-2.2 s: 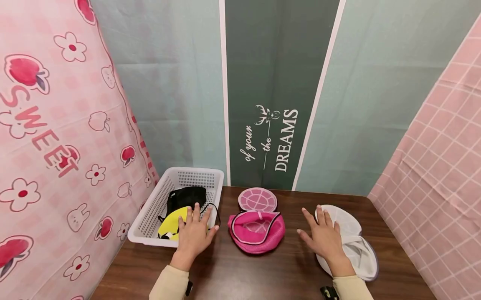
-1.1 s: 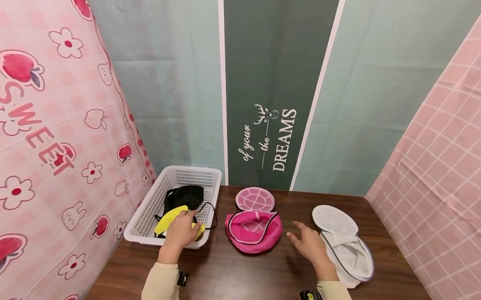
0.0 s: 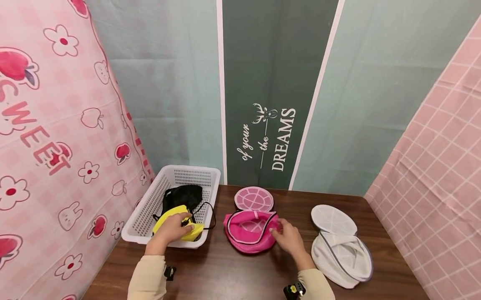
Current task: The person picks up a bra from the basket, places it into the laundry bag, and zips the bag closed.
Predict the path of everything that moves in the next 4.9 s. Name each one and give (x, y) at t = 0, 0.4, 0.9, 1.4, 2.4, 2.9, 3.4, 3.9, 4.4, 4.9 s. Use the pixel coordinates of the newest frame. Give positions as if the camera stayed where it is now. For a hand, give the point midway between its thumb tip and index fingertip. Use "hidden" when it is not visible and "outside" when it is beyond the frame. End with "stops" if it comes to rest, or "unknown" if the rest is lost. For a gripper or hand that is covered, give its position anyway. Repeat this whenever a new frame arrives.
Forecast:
yellow bra with black straps: (177, 221) (178, 221) (178, 222) (186, 224) hidden hidden hidden (183, 222) (186, 224) (187, 222)
left hand: (194, 224) (197, 234) (193, 236) (190, 222) unknown

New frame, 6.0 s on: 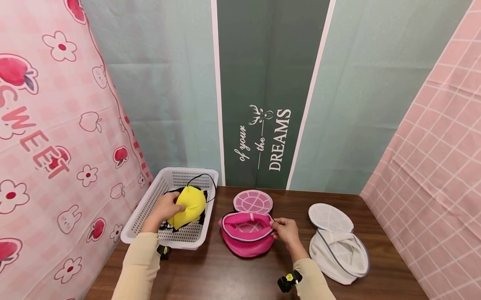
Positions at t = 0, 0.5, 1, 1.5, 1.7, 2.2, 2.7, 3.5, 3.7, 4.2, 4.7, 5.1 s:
yellow bra with black straps: (189, 206) (192, 199) (198, 195) (212, 198) (216, 197) (233, 207) (245, 215) (250, 223) (251, 222) (254, 223) (256, 226) (256, 227)
left hand: (185, 208) (185, 201) (192, 196) (206, 201) (210, 200) (226, 210) (239, 217) (247, 226) (249, 225) (255, 226) (256, 236) (258, 235)

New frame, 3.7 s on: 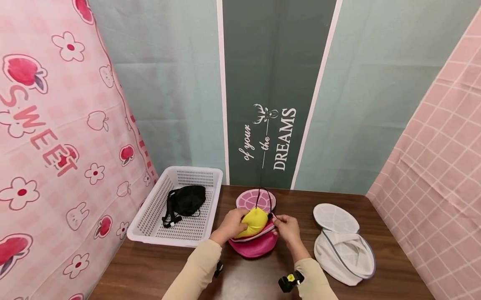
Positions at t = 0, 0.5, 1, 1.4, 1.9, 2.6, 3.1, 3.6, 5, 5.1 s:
left hand: (253, 225) (259, 226) (260, 236) (263, 235) (268, 230) (268, 235) (266, 227) (269, 238) (254, 229) (249, 227)

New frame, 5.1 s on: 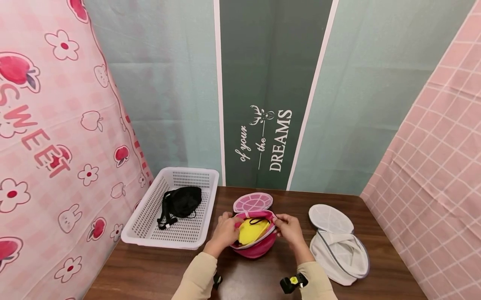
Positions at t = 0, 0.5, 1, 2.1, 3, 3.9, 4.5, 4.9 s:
left hand: (245, 228) (234, 234) (236, 228) (241, 228) (244, 221) (239, 220) stops
right hand: (279, 221) (280, 222) (283, 221) (251, 238) (249, 234) (276, 204) (277, 205) (273, 208)

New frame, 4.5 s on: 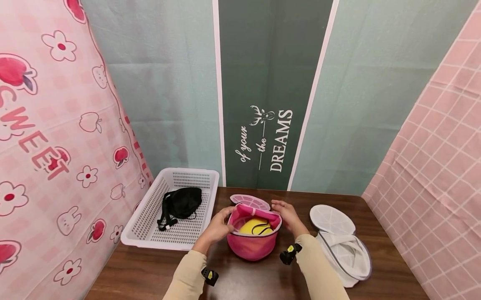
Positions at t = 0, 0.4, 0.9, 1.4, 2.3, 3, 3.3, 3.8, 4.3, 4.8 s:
right hand: (278, 206) (274, 209) (272, 212) (278, 207) (284, 201) (290, 195) (289, 193) (288, 196) (283, 199) (282, 206)

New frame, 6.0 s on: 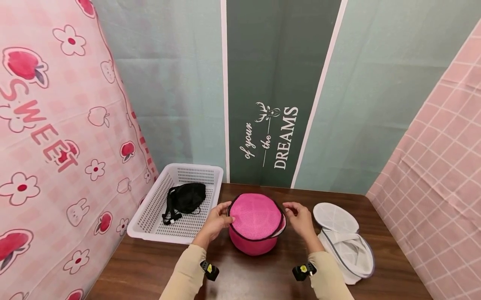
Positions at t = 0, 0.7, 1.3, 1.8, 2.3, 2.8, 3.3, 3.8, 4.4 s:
left hand: (237, 213) (238, 213) (238, 214) (240, 204) (250, 198) (260, 194) (266, 202) (265, 205) (258, 203)
right hand: (291, 210) (281, 204) (282, 204) (281, 204) (281, 205) (280, 205) (278, 204) (278, 205) (281, 208)

